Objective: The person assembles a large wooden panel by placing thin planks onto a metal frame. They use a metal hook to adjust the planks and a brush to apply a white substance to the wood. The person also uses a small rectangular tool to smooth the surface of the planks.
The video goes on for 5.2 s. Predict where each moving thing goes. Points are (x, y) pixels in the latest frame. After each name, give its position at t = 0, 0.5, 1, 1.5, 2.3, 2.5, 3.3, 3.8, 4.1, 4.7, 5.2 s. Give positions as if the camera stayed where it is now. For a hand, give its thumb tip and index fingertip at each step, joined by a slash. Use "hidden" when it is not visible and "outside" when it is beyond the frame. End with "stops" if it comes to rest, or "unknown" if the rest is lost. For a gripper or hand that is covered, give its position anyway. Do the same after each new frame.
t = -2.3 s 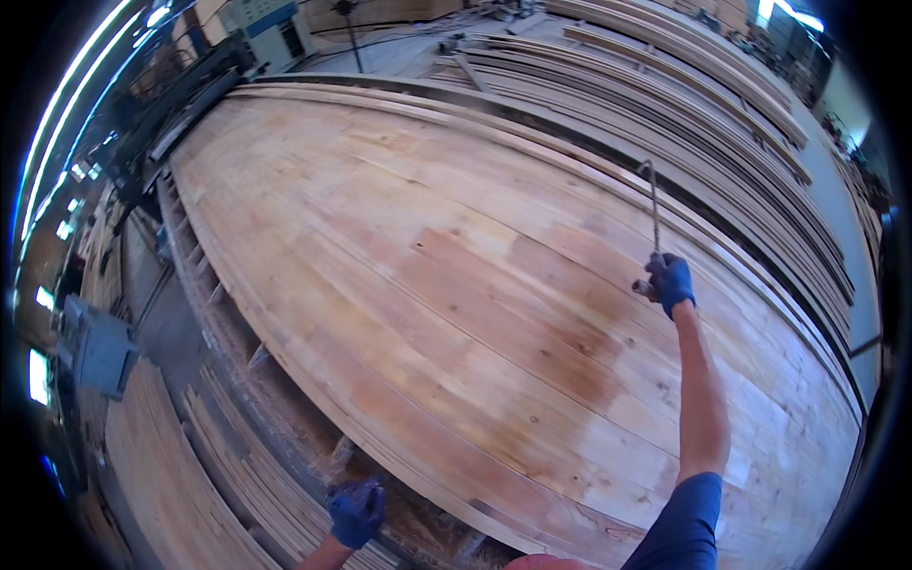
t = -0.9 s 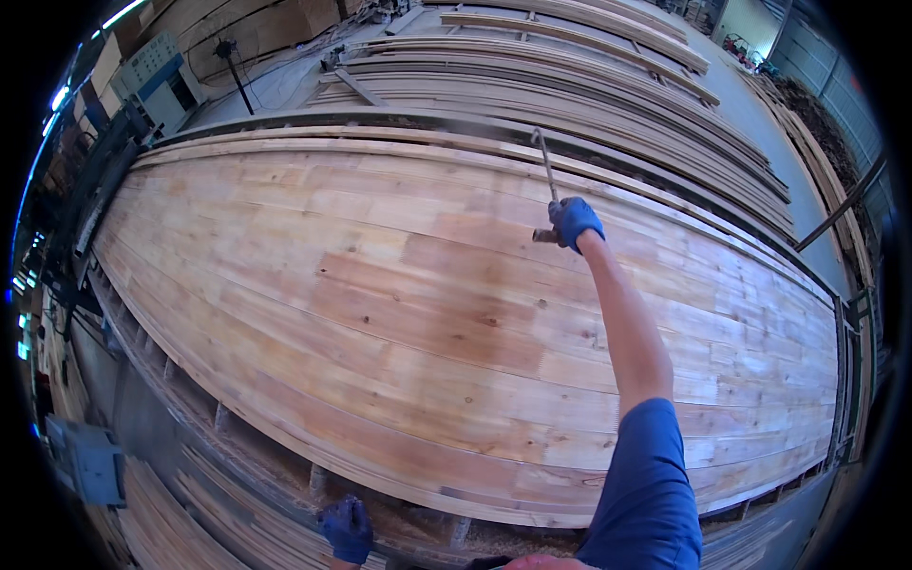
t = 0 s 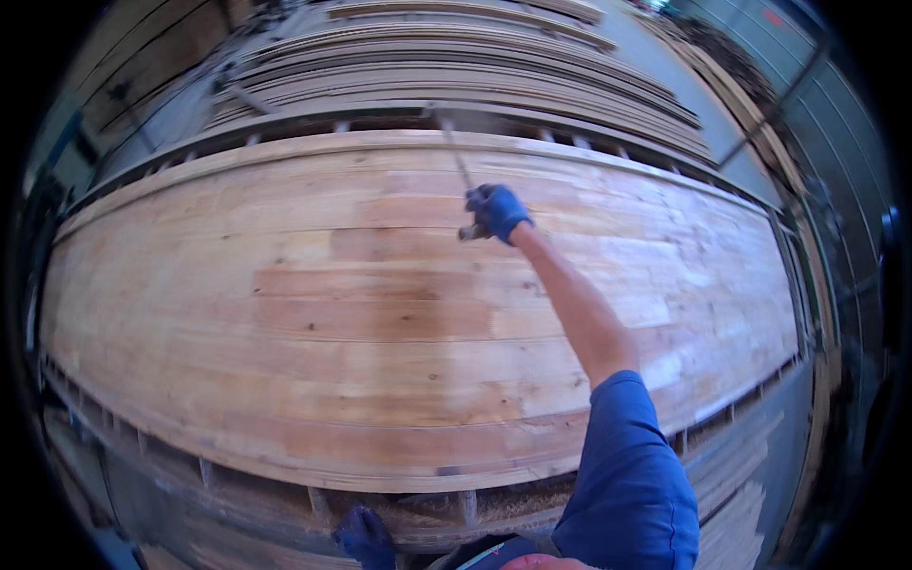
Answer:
metal hook with hammer head: (462, 171) (498, 301) (516, 357) (513, 339) (508, 312) stops
long thin wooden strip: (449, 140) (429, 141) (429, 141) (353, 146) (368, 160) (424, 197) (405, 240) (365, 280) (347, 324) (448, 310) (476, 283)
left hand: (374, 513)/(364, 510) (251, 443)/(243, 429) (227, 374)/(205, 353) (230, 382)/(207, 358) (226, 380)/(205, 356) (225, 374)/(207, 353) (225, 374)/(206, 357) (234, 370)/(213, 351) (221, 328)/(204, 302) (221, 322)/(214, 317) (218, 313)/(208, 313)
right hand: (467, 197)/(468, 209) (514, 346)/(510, 356) (470, 261)/(477, 248) (373, 143)/(375, 134) (366, 156)/(367, 160) (361, 194)/(360, 187) (360, 259)/(362, 255) (389, 316)/(389, 296) (392, 342)/(391, 331) (370, 332)/(373, 321) (520, 366)/(529, 362)

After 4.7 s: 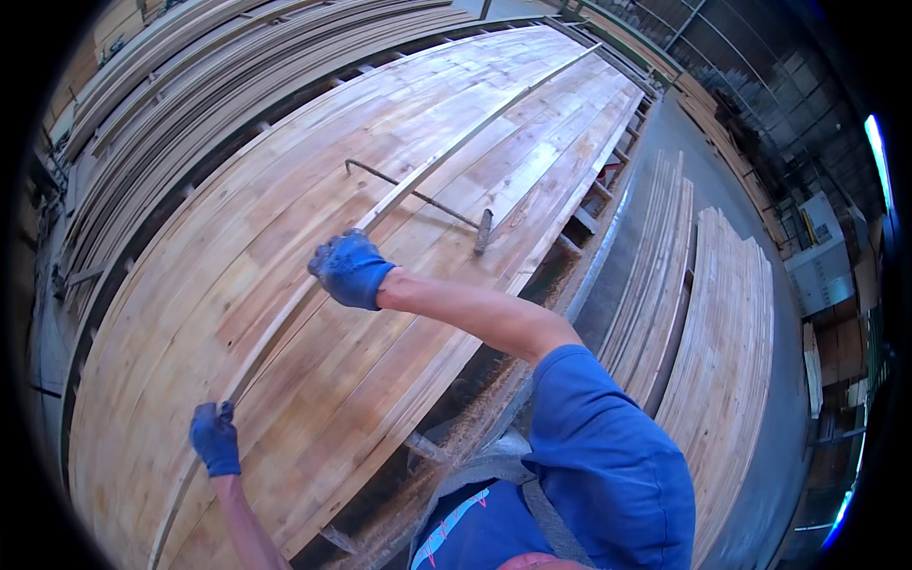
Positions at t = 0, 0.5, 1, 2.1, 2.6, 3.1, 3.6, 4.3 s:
metal hook with hammer head: (423, 198) (404, 195) (540, 213) hidden (514, 208) stops
long thin wooden strip: (363, 228) (361, 208) (391, 221) (382, 276) (352, 288) (259, 379) (227, 401) (180, 484)
left hand: (226, 406)/(218, 410) (218, 404)/(211, 414) (257, 421)/(245, 422) (262, 435)/(258, 436) (280, 437)/(255, 427) outside outside outside
right hand: (329, 278)/(324, 269) (442, 226)/(445, 219) (523, 233)/(517, 243) (402, 259)/(400, 258) (407, 255)/(404, 247) (250, 477)/(221, 468) (231, 484)/(222, 473) unknown

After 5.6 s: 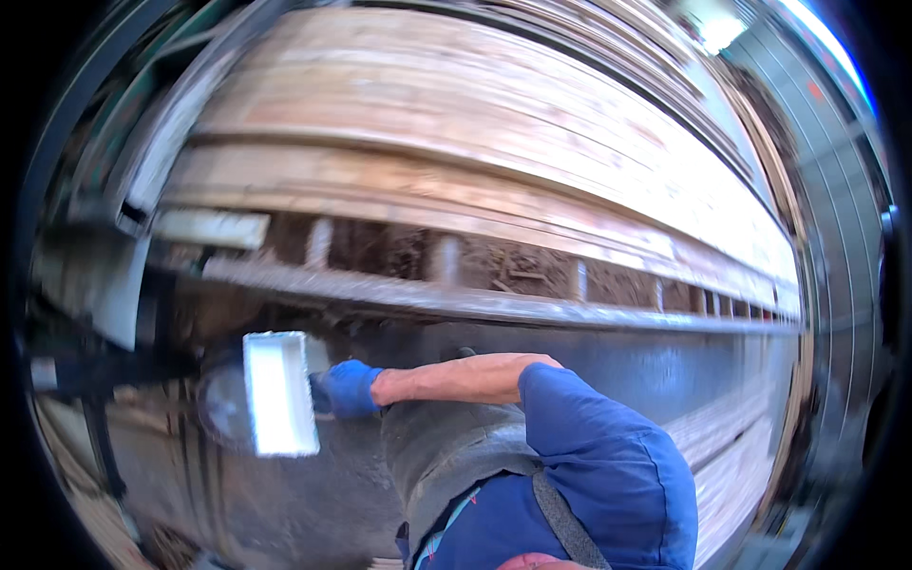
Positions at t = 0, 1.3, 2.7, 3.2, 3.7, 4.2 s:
long thin wooden strip: (641, 217) (735, 257) (755, 289) (731, 293) (698, 268) (673, 256)
teal rectangular glue applicator: (281, 393) (736, 414) (735, 418) (748, 400) (765, 274) (665, 165)
left hand: (369, 497)/(376, 496) (660, 225)/(655, 216) (731, 275)/(729, 265) (717, 281)/(719, 273) (659, 253)/(656, 241) (636, 233)/(630, 226)
right hand: (326, 405)/(325, 393) (725, 423)/(718, 428) (725, 426)/(719, 427) (740, 415)/(737, 414) (760, 293)/(759, 294) (674, 184)/(670, 184)

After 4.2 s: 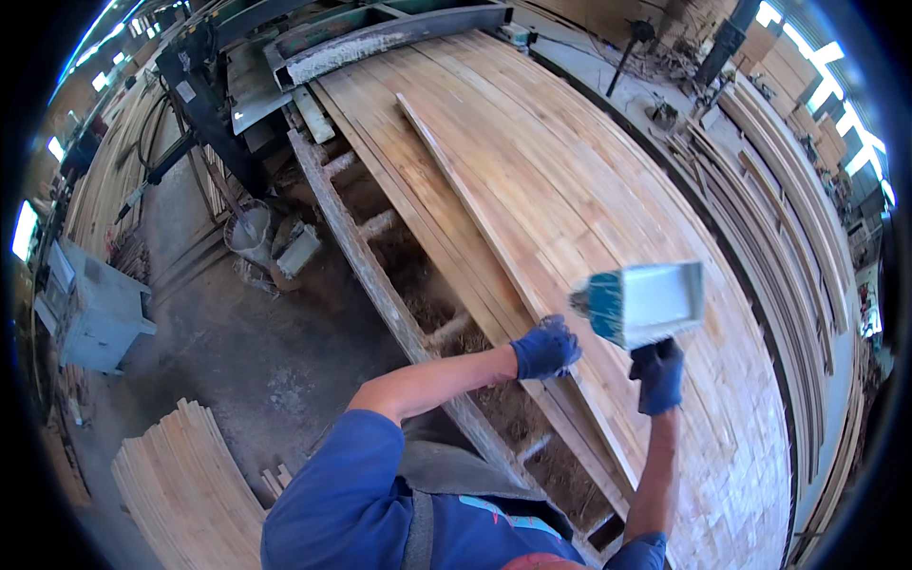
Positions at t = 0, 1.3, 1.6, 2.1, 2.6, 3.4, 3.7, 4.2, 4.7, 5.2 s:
long thin wooden strip: (616, 449) (589, 394) (597, 423) (597, 423) (597, 423) (597, 423) (635, 465) (645, 511) (657, 514) (657, 504)
teal rectangular glue applicator: (641, 304) (472, 137) (542, 235) (602, 328) (459, 107) (576, 215) (645, 518) (619, 559) (658, 474) (661, 466)
left hand: (569, 366)/(569, 353) (542, 297)/(542, 298) (516, 378)/(519, 373) (408, 299)/(407, 289) (416, 281)/(415, 270) (410, 271)/(414, 264) (547, 371)/(573, 350) (565, 382)/(584, 370) (569, 358)/(578, 351) (559, 355)/(577, 346)
right hand: (644, 340)/(642, 339) (478, 159)/(488, 159) (547, 267)/(556, 266) (604, 364)/(609, 364) (461, 125)/(471, 133) (572, 250)/(578, 253) (612, 541)/(622, 541) outside (636, 505)/(641, 505) (647, 501)/(645, 502)

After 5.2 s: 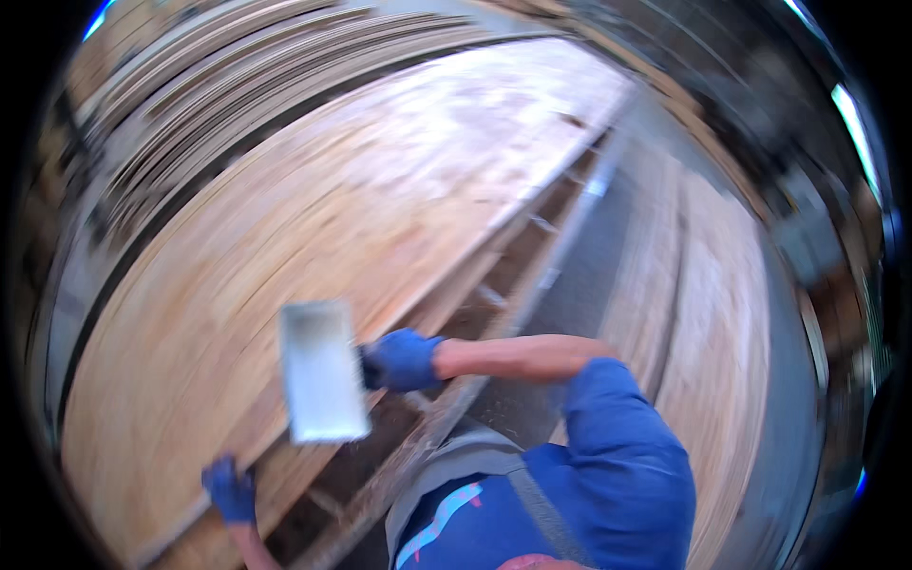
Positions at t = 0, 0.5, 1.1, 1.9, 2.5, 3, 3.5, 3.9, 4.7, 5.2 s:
long thin wooden strip: (413, 306) (519, 215) (519, 215) (519, 215) (519, 215) (519, 215) (519, 215) (519, 215) (660, 108) (669, 99)
teal rectangular glue applicator: (323, 372) (319, 379) (182, 468) (493, 224) (580, 173) (618, 140) (636, 126) (645, 116) (657, 102) (661, 99)
left hand: (245, 470)/(232, 457) (263, 549)/(244, 549) (272, 546)/(261, 543) (414, 473)/(400, 471) (600, 360)/(589, 365) (623, 212)/(619, 211) (650, 186)/(647, 186) (640, 132)/(637, 120) (653, 115)/(649, 105) (661, 109)/(657, 100)
right hand: (370, 382)/(380, 371) (352, 383)/(349, 374) (206, 465)/(210, 450) (529, 227)/(533, 222) (595, 171)/(590, 169) (631, 143)/(630, 143) (645, 127)/(643, 127) (654, 118)/(651, 118) (662, 105)/(661, 104) (667, 101)/(666, 101)

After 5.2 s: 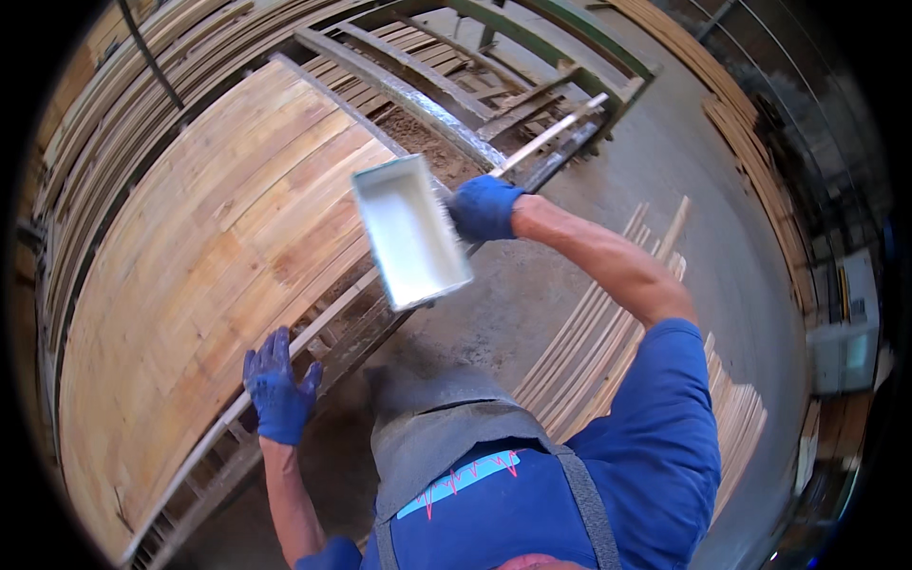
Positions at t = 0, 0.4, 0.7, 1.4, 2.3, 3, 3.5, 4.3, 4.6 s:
long thin wooden strip: (192, 459) (258, 377) (329, 312) (290, 343) (225, 428) (145, 438) stops
teal rectangular glue applicator: (412, 232) (524, 165) (554, 141) (592, 107) (586, 107) (245, 325) (146, 493) (124, 546) hidden
left hand: (314, 368)/(282, 329) (409, 276)/(387, 239) (430, 243)/(423, 230) (348, 303)/(344, 291) (378, 277)/(369, 273) (320, 510)/(304, 510) outside/(442, 568) outside outside
right hand: (458, 228)/(463, 222) (561, 166)/(565, 163) (585, 141)/(587, 137) (618, 116)/(618, 113) (606, 111)/(597, 106) (282, 323)/(275, 306) (155, 495)/(151, 477) (129, 549)/(126, 540) unknown

